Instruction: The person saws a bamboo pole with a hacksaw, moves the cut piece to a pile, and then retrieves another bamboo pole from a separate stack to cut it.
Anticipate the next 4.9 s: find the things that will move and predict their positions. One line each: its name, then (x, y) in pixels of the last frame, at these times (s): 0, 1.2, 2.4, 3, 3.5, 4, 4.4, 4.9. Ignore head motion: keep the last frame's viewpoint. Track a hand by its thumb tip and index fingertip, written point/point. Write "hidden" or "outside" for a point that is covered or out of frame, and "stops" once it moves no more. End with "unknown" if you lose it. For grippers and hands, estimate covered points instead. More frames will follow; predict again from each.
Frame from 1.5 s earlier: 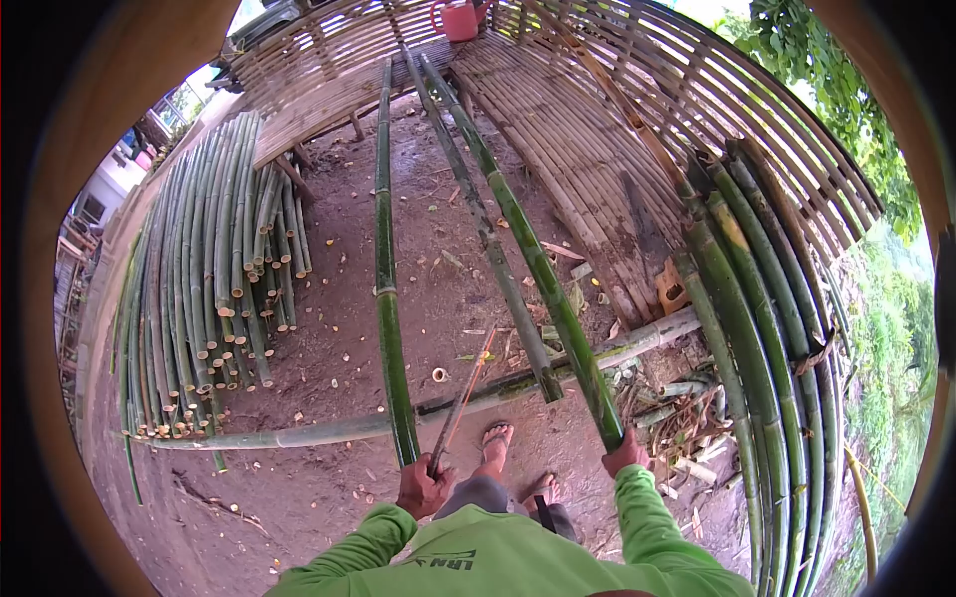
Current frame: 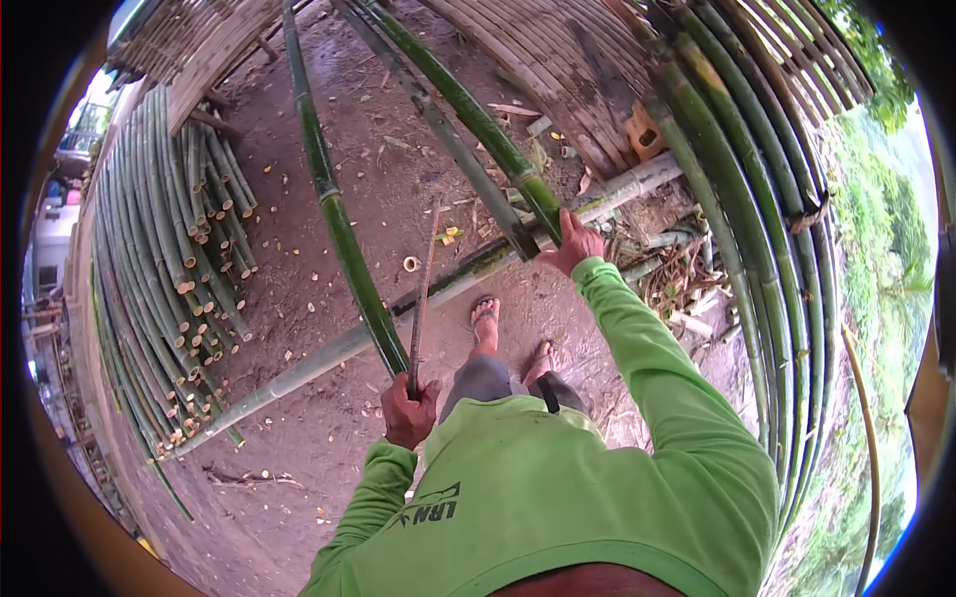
hacksaw with orange blade: (424, 298) (520, 261) (588, 273) (571, 292) (594, 264) (559, 296) (583, 264) (569, 287)
glossy green bamboo pole: (471, 116) (466, 117) (500, 150) (516, 142) (507, 155) stops
left hand: (436, 382)/(416, 390) (466, 302)/(454, 304) (542, 309)/(526, 314) (521, 340)/(497, 348) (558, 292)/(539, 294) (506, 331)/(482, 339) (537, 289)/(523, 294) (524, 322)/(500, 330)
right hand: (544, 262)/(566, 207) (562, 243)/(572, 258) (580, 298)/(587, 288) (597, 286)/(601, 280) (577, 302)/(579, 294) (576, 305)/(576, 299) (571, 298)/(572, 297) (568, 301)/(571, 298)

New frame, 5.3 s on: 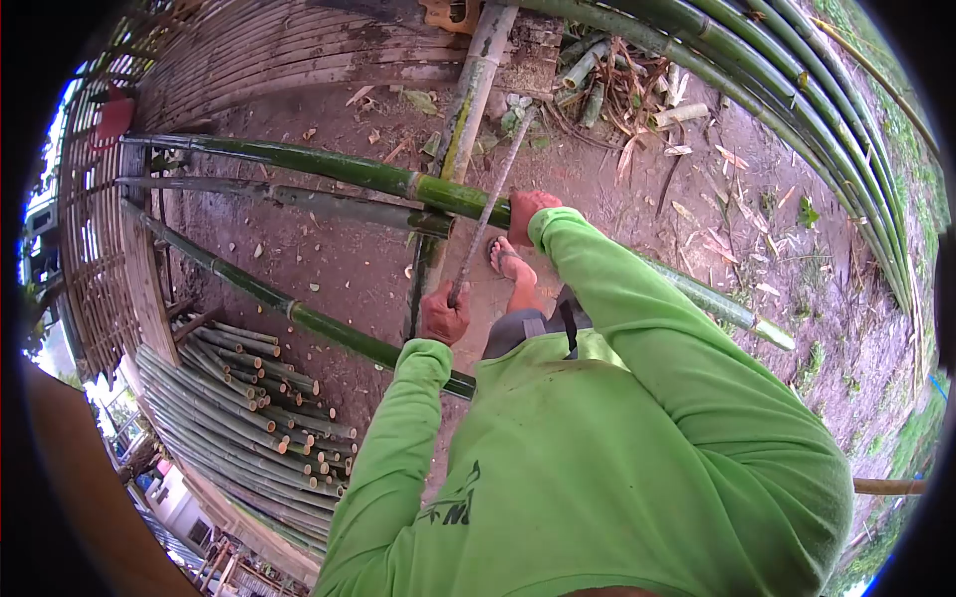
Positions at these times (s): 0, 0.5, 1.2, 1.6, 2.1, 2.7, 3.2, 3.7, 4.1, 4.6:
hacksaw with orange blade: (491, 201) (474, 258) (491, 208) (477, 249) (496, 203) (473, 272) (492, 216) (467, 300) (490, 217) (489, 232)
glossy green bamboo pole: (341, 169) (337, 183) (343, 186) (337, 199) (339, 203) (340, 211) (340, 187) (337, 201) stops
left hand: (463, 285)/(459, 292) (454, 334)/(442, 354) (475, 287)/(466, 298) (462, 319)/(451, 339) (477, 284)/(468, 293) (458, 344)/(448, 362) (479, 293)/(471, 303) (453, 385)/(445, 397) (485, 259)/(476, 279) (483, 288)/(476, 295)
right hand: (520, 226)/(525, 213) (517, 240)/(519, 231) (520, 243)/(519, 234) (516, 257)/(514, 251) (517, 249)/(516, 243) (516, 257)/(515, 249) (518, 238)/(521, 223) (511, 258)/(518, 241) stops

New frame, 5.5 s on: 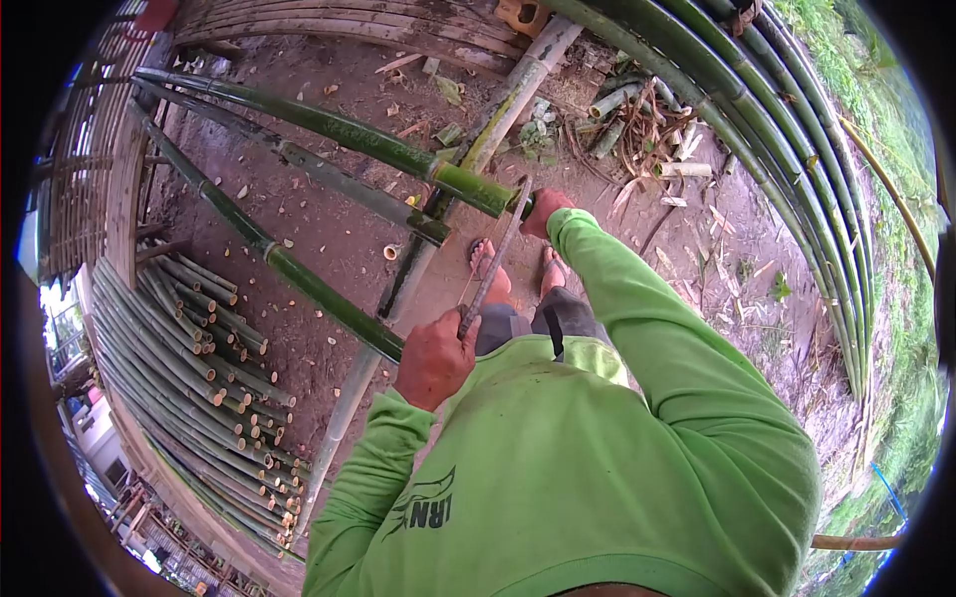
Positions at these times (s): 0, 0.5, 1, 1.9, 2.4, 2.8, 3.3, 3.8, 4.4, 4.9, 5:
hacksaw with orange blade: (497, 254) (511, 228) (530, 200) (540, 146) (423, 126) (525, 71) (518, 48) (531, 55) (487, 15) stops
dark green bamboo pole: (269, 251) (269, 251) (269, 251) (269, 251) (269, 251) (269, 251) (268, 253) (275, 253) (272, 250) (283, 302) (289, 310)
tapered bamboo offcut: (526, 204) (572, 241) (869, 261) (782, 166) hidden hidden hidden hidden hidden hidden hidden
left hand: (476, 320)/(462, 330) (496, 273)/(483, 277) (469, 292)/(450, 298) (551, 229)/(540, 258) (480, 193)/(479, 209) (530, 210)/(483, 179) (393, 350)/(374, 351) (402, 340)/(382, 353) (401, 350)/(390, 360) (489, 497)/(469, 487) (501, 512)/(480, 507)
right hand: (526, 229)/(536, 212) (572, 259)/(581, 244) (773, 122)/(775, 101) (698, 127)/(698, 93) (587, 164)/(580, 145) (517, 102)/(521, 94) (547, 49)/(545, 39) (589, 47)/(583, 42) (502, 25)/(506, 21) (255, 320)/(268, 314) (265, 334)/(282, 332)

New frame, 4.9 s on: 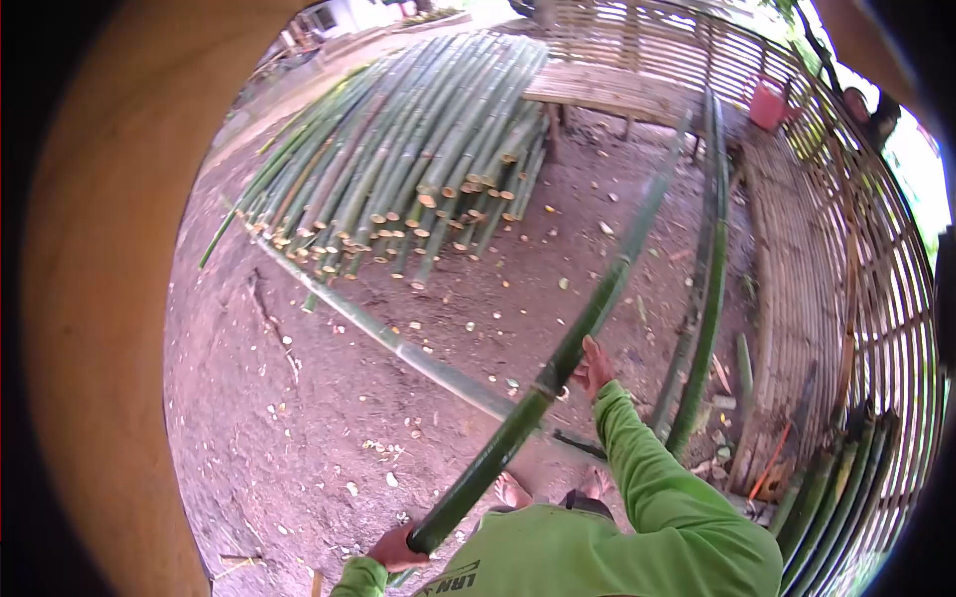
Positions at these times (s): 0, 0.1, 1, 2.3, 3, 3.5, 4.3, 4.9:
dark green bamboo pole: (575, 343) (565, 347) (354, 264) hidden hidden hidden hidden hidden
glossy green bamboo pole: (714, 298) (714, 298) (714, 298) (714, 298) (706, 327) (630, 358) (470, 326) (329, 265)
left hand: (432, 562)/(423, 535) (411, 569)/(397, 542) (388, 505)/(373, 497) (411, 545)/(400, 538) (612, 499)/(603, 487) (484, 594)/(482, 574) (363, 567)/(351, 557) (347, 466)/(336, 461)
right hand: (585, 339)/(580, 343) (562, 337)/(554, 346) (341, 325)/(350, 325) (667, 484)/(699, 476) (641, 506)/(644, 502) (662, 437)/(651, 432) (426, 376)/(434, 378) (306, 276)/(317, 277)

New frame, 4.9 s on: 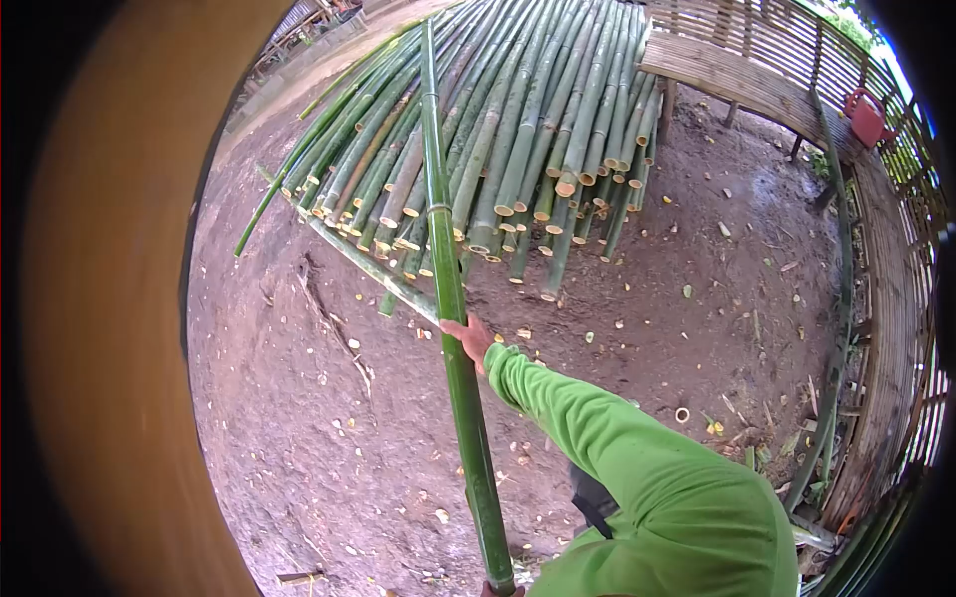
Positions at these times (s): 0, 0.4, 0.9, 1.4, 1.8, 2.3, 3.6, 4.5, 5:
glossy green bamboo pole: (448, 284) (432, 207) (366, 96) (366, 96) hidden hidden hidden hidden hidden
left hand: (507, 563)/(488, 555) (461, 364)/(454, 366) (401, 244)/(378, 231) (488, 459)/(470, 449) (542, 549)/(533, 543) (591, 577)/(586, 571) (789, 531)/(788, 516) (777, 537)/(776, 527) (791, 576)/(794, 564)
right hand: (441, 324)/(449, 316) (564, 351)/(566, 343) (614, 397)/(623, 388) (650, 435)/(660, 429) (702, 520)/(708, 512) (754, 571)/(760, 563) outside unknown

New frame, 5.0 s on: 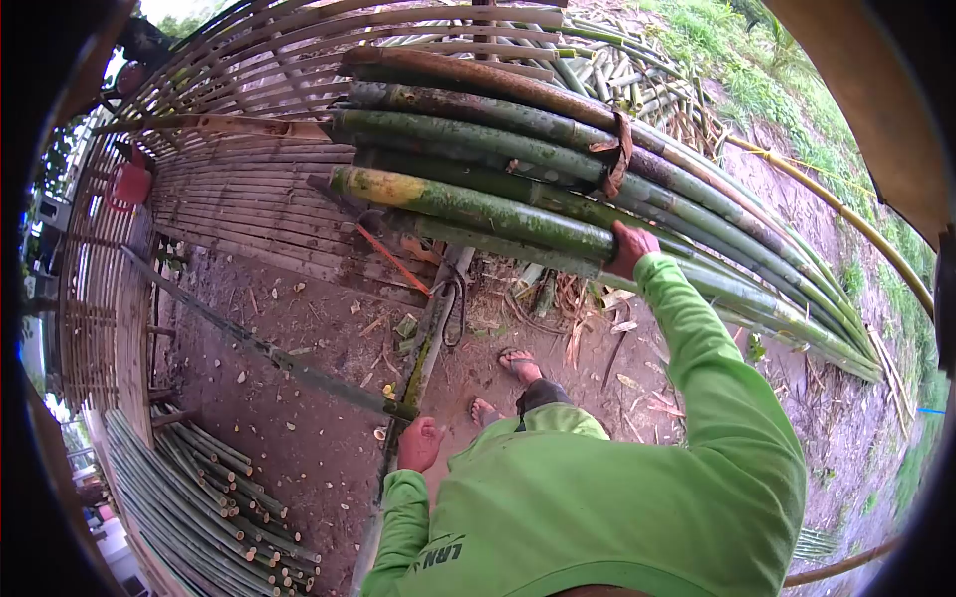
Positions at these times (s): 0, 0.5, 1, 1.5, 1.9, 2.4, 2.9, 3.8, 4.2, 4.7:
hacksaw with orange blade: (403, 269) (403, 269) (403, 269) (403, 269) (403, 269) (403, 269) (403, 269) (390, 272) (367, 366) (318, 423)
green bamboo pole with yellow patch: (612, 249) (520, 421) (573, 484) (604, 474) (441, 448) (395, 426) (421, 367) (474, 369) (429, 370) (389, 359)
left hand: (445, 429)/(433, 423) (462, 453)/(462, 440) (267, 442)/(289, 422) (271, 411)/(283, 399) (306, 433)/(321, 407) (290, 406)/(291, 403) (507, 470)/(488, 447) (429, 327)/(419, 313) (390, 449)/(385, 436) (368, 499)/(370, 504)
right hand: (606, 268)/(616, 240) (511, 437)/(509, 409) (591, 482)/(597, 424) (618, 478)/(620, 461) (508, 474)/(510, 441) (650, 461)/(654, 420) (493, 398)/(498, 367) (660, 417)/(661, 398) (621, 439)/(625, 414) (566, 438)/(566, 410)

